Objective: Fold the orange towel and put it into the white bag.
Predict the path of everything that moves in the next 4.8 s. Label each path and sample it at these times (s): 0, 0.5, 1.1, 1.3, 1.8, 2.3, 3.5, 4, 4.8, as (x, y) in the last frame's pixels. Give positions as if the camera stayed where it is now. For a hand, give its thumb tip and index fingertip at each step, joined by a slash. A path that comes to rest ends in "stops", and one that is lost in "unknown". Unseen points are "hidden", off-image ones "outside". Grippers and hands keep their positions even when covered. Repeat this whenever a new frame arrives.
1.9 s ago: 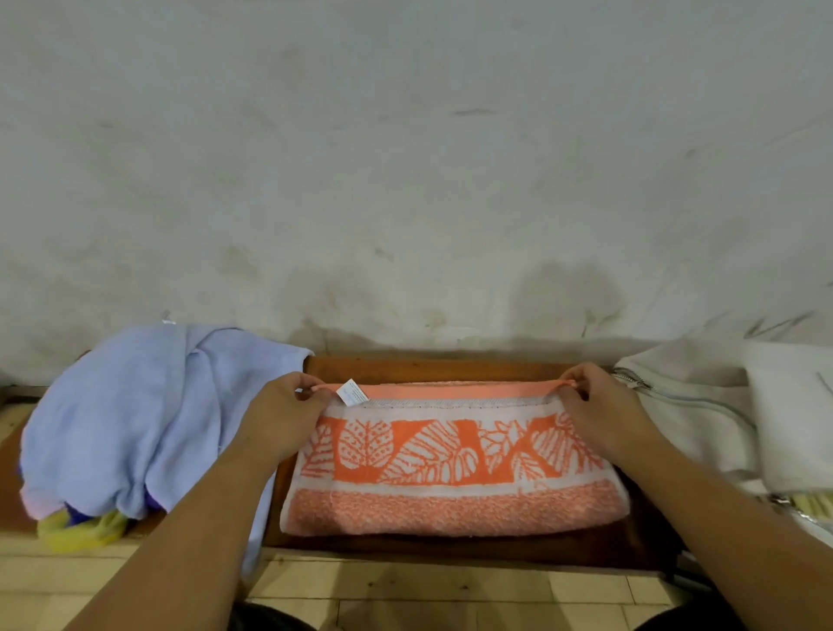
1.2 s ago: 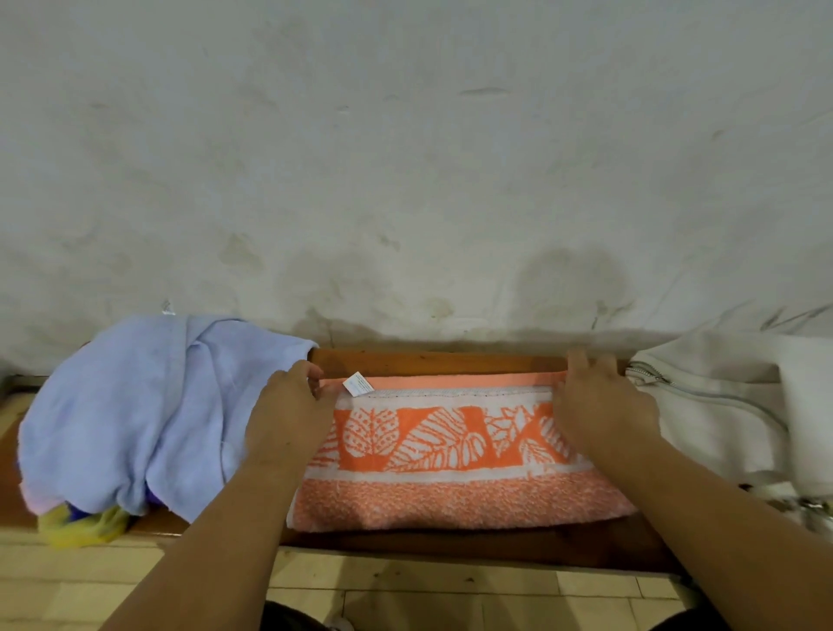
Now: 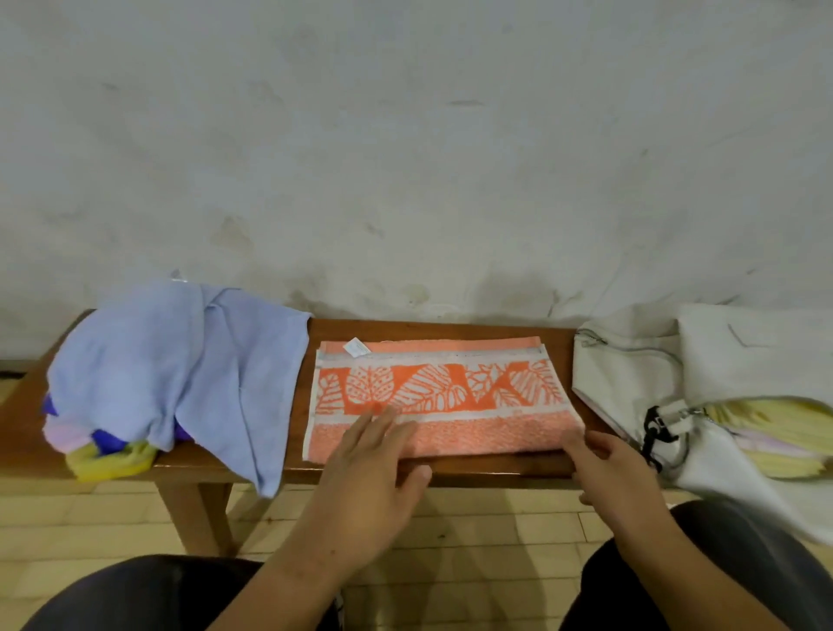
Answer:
orange leaf-patterned towel: (440, 398) (431, 399) (467, 397) (426, 373) (423, 396) (461, 403) outside outside (760, 424)
white zippered bag: (729, 403) (729, 403) (729, 403) (729, 403) (729, 403) (729, 403) (819, 382) outside (808, 398)
left hand: (428, 455)/(414, 404) (404, 471)/(395, 416) (466, 475)/(466, 425) (401, 407)/(408, 380) (384, 393)/(366, 376) (400, 412)/(381, 376) (802, 421)/(807, 396) (795, 358)/outside (814, 349)/outside
right hand: (564, 425)/(578, 432) (539, 389)/(534, 410) (585, 336)/(575, 343) (429, 371)/(435, 376) (455, 371)/(478, 356) (475, 374)/(477, 372) outside outside (758, 336)/(736, 326)

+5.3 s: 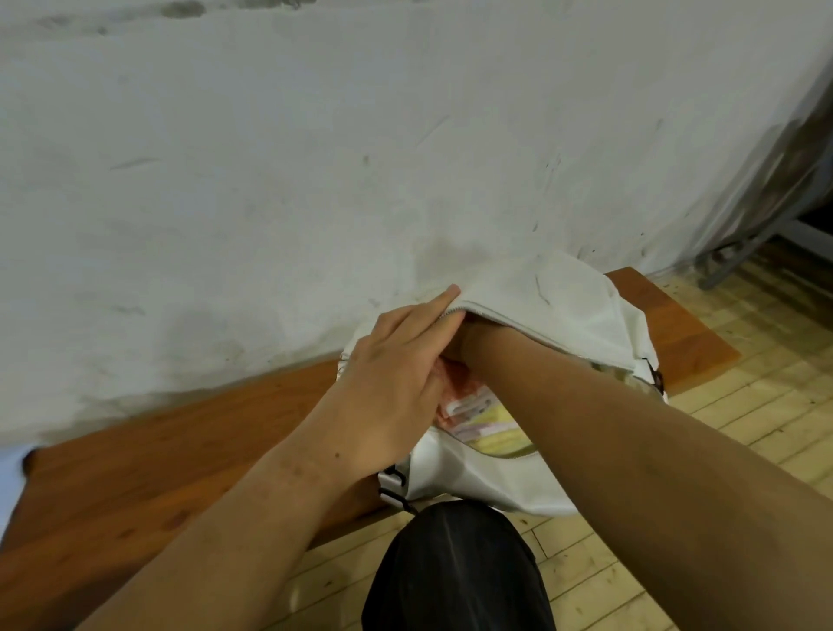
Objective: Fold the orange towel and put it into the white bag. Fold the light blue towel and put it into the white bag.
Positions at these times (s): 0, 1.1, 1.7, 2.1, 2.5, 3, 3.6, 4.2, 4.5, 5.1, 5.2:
orange leaf-patterned towel: (456, 388) (526, 374) (490, 380) stops
light blue towel: (10, 481) (10, 481) (10, 481) (10, 481) (10, 481) outside (160, 485) (219, 454) (193, 434) (291, 421) (301, 441)
white zippered bag: (534, 358) (537, 367) (501, 367) stops
left hand: (428, 361)/(467, 296) (441, 390)/(474, 320) (366, 461)/(403, 418) (183, 592)/(225, 539) outside (41, 580)/(46, 568) (95, 533)/(69, 495) outside outside (76, 432)/(60, 412) (134, 494)/(141, 530)
right hand: (480, 407)/(459, 363) (435, 378)/(442, 345) (421, 441)/(414, 444) (207, 552)/(198, 563) (158, 590)/(152, 587) (126, 621)/(132, 576) (185, 535)/(170, 542) (266, 466)/(243, 469) (265, 487)/(266, 510) (179, 609)/(206, 626) outside

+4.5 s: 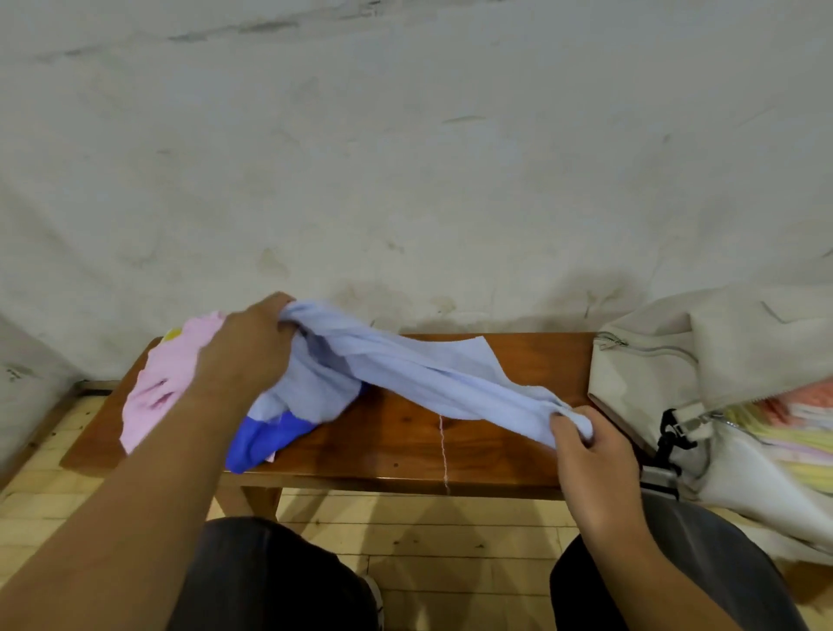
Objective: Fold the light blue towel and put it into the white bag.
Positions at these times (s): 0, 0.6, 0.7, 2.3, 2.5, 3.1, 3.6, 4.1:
light blue towel: (397, 367) (533, 379) (547, 398) (449, 360) (458, 496) (482, 499) (459, 189) (446, 473)
left hand: (288, 317)/(295, 311) (409, 323)/(389, 306) (452, 385)/(438, 418) (334, 325)/(355, 326) (388, 438)/(399, 454) (439, 447)/(449, 467) (334, 121)/(355, 141) (350, 440)/(363, 439)
right hand: (562, 421)/(556, 442) (490, 492)/(535, 514) (472, 503)/(526, 527) (611, 360)/(612, 347) (539, 445)/(515, 448) (548, 422)/(523, 432) (570, 106)/(551, 115) (570, 440)/(548, 447)

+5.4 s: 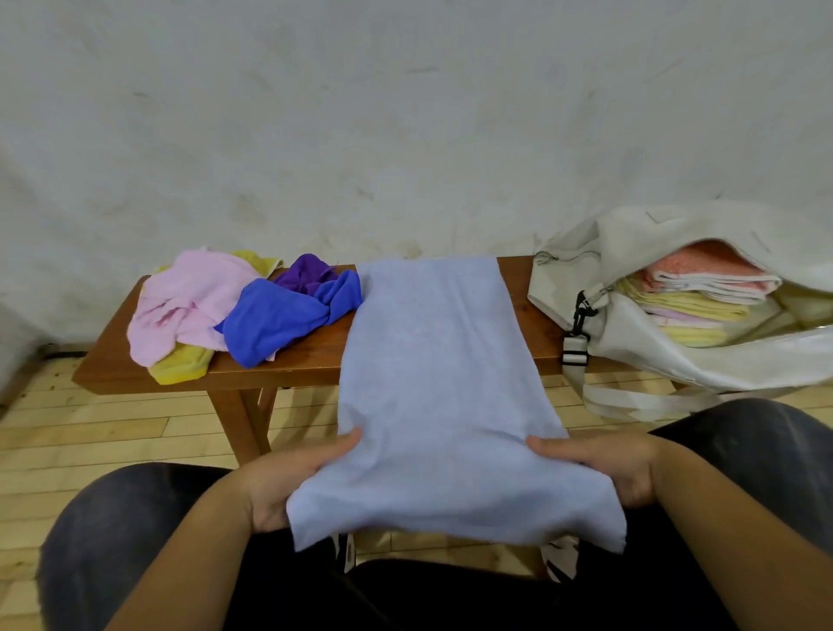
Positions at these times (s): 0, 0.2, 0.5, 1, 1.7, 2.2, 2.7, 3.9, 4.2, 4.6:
light blue towel: (445, 410) (442, 408) (433, 362) (431, 342) (437, 323) (445, 313) (450, 318) (442, 330) (448, 323) (447, 330)
left hand: (365, 436)/(384, 442) (365, 482)/(381, 468) (312, 403)/(318, 400) (324, 434)/(332, 379) (346, 340)/(349, 344) (416, 328)/(416, 335) (411, 310)/(413, 311) (382, 336)/(370, 355) (363, 262)/(360, 294) (356, 282)/(357, 295)
right hand: (525, 449)/(515, 456) (529, 475)/(501, 458) (539, 390)/(527, 401) (562, 379)/(544, 357) (538, 296)/(531, 314) (496, 324)/(497, 316) (496, 313)/(492, 311) (556, 394)/(539, 360) (528, 256)/(527, 281) (517, 271)/(510, 271)

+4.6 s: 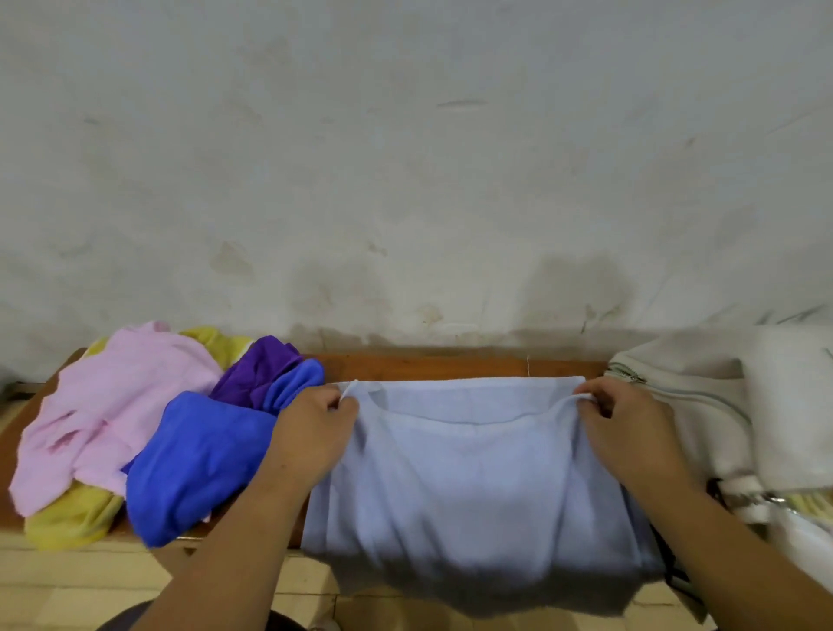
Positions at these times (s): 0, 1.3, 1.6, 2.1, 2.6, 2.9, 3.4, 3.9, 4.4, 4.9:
light blue towel: (475, 488) (473, 477) (469, 478) (467, 468) (469, 464) (463, 464) (444, 474) (436, 557) (451, 457) (430, 486)
left hand: (346, 395)/(345, 416) (334, 387)/(335, 376) (340, 389)/(339, 390) (320, 355)/(325, 347) (309, 344)/(319, 335) (301, 338)/(308, 328) (256, 348)/(264, 347) outside/(11, 247) (75, 177)/(77, 147) (164, 526)/(173, 521)
right hand: (585, 396)/(573, 396) (582, 391)/(582, 372) (578, 391)/(586, 387) (590, 365)/(585, 355) (608, 353)/(597, 353) (591, 364)/(589, 346) (601, 360)/(603, 362) outside (787, 140)/(786, 144) (699, 507)/(685, 512)

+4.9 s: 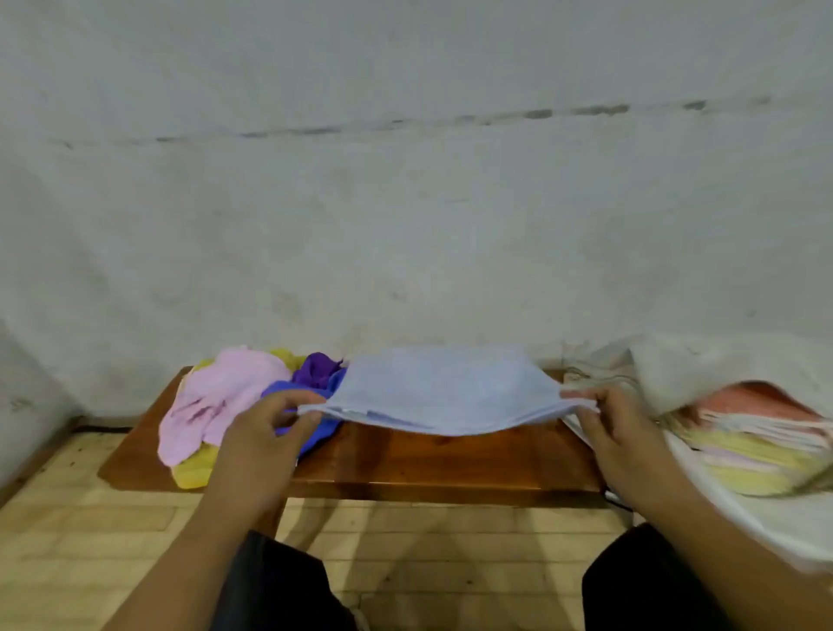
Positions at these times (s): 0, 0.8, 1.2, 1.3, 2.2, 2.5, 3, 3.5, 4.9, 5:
light blue towel: (449, 390) (457, 457) (468, 468) (473, 457) (467, 437) (465, 440) (465, 440) (464, 443) (458, 432) (458, 432)
left hand: (318, 413)/(327, 406) (344, 491)/(346, 497) (369, 461)/(374, 465) (371, 425)/(375, 429) (370, 372)/(372, 376) (374, 382)/(376, 385) (370, 376)/(372, 375) (367, 382)/(371, 383) (427, 490)/(408, 432) (427, 507)/(409, 440)
right hand: (581, 400)/(574, 402) (576, 486)/(579, 496) (578, 458)/(579, 462) (573, 430)/(574, 431) (549, 384)/(549, 390) (547, 393)/(547, 399) (548, 393)/(548, 399) (546, 393)/(543, 399) (506, 486)/(518, 451) (528, 474)/(542, 458)

